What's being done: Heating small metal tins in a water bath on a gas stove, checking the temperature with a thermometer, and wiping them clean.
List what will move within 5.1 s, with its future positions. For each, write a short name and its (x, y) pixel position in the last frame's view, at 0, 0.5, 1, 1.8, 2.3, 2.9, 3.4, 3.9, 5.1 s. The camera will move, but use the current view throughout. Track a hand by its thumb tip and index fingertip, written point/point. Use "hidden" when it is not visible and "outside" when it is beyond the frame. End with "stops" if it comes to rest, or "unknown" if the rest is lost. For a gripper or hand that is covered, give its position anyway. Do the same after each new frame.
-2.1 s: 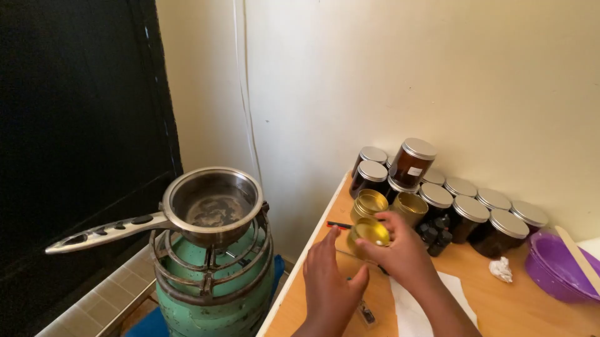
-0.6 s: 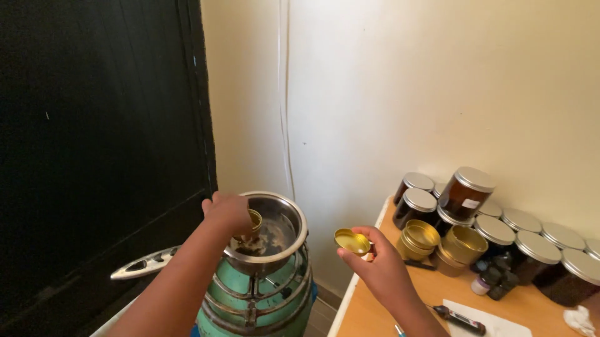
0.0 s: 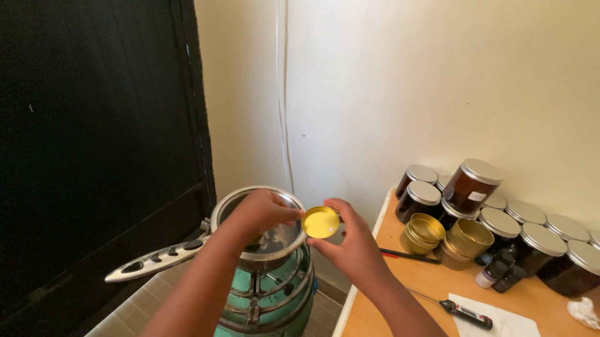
shallow gold tin lid: (321, 223) (275, 211) (279, 226) (280, 235) stops
digital probe thermometer: (449, 306) (449, 306) (449, 306) (449, 306) (449, 306) (447, 306) (419, 245) (321, 214) (317, 212)
left hand: (304, 215)/(291, 226) (262, 197)/(263, 202) (272, 207)/(273, 202) (189, 259)/(186, 249) (163, 231)/(170, 238) (169, 235)/(174, 240) (174, 238)/(177, 243) (170, 238)/(172, 243) (166, 236)/(171, 242)
right hand: (309, 242)/(324, 204) (304, 239)/(325, 204) (315, 246)/(327, 219) (326, 231)/(329, 223) (333, 232)/(328, 230) (476, 321)/(465, 307) (434, 260)/(441, 256) (342, 222)/(331, 227) (338, 205)/(341, 192)

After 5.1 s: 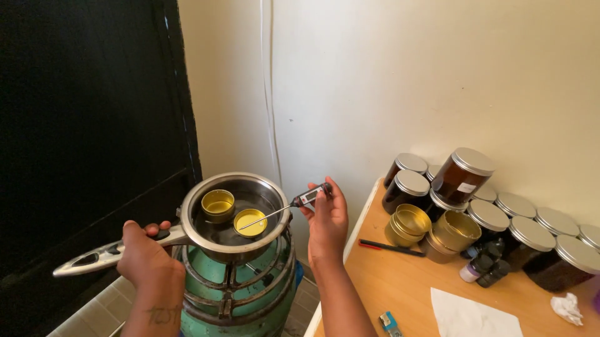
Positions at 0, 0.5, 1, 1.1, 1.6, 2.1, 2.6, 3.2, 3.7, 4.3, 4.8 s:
digital probe thermometer: (297, 201) (285, 206) (289, 195) (291, 196) (293, 199) (291, 202) stops
right hand: (323, 194)/(327, 180) (307, 196)/(312, 183) (310, 198)/(320, 188) stops

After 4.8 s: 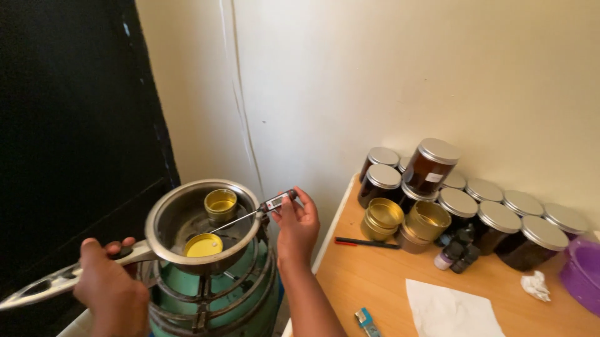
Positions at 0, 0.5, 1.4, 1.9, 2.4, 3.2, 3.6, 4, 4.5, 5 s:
left hand: (94, 241)/(100, 252) (92, 242)/(99, 251) (93, 240)/(98, 248) (93, 240)/(99, 248) (93, 241)/(99, 250) (108, 250)/(133, 259) (148, 267)/(108, 241) (120, 268)/(116, 268) (119, 266)/(117, 278) (126, 262)/(122, 281)

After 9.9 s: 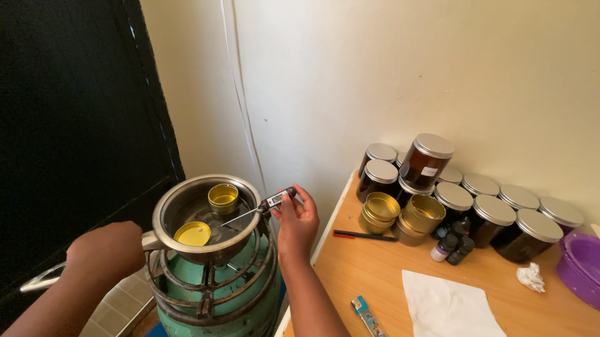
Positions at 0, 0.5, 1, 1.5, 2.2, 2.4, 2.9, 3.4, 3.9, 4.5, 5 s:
left hand: (127, 256)/(133, 263) (125, 257)/(132, 266) (126, 257)/(133, 266) (127, 256)/(131, 267) (128, 257)/(133, 266) (127, 257)/(133, 266) (126, 257)/(132, 265) (128, 257)/(133, 265) (129, 252)/(132, 265) (130, 251)/(133, 261) (143, 252)/(134, 255)

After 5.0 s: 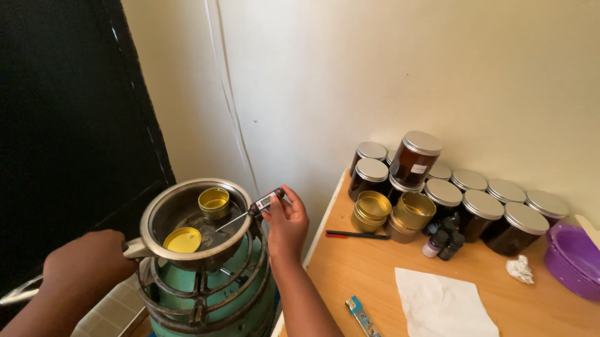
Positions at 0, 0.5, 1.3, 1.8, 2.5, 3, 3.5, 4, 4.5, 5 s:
left hand: (131, 261)/(122, 264) (111, 260)/(119, 272) stops

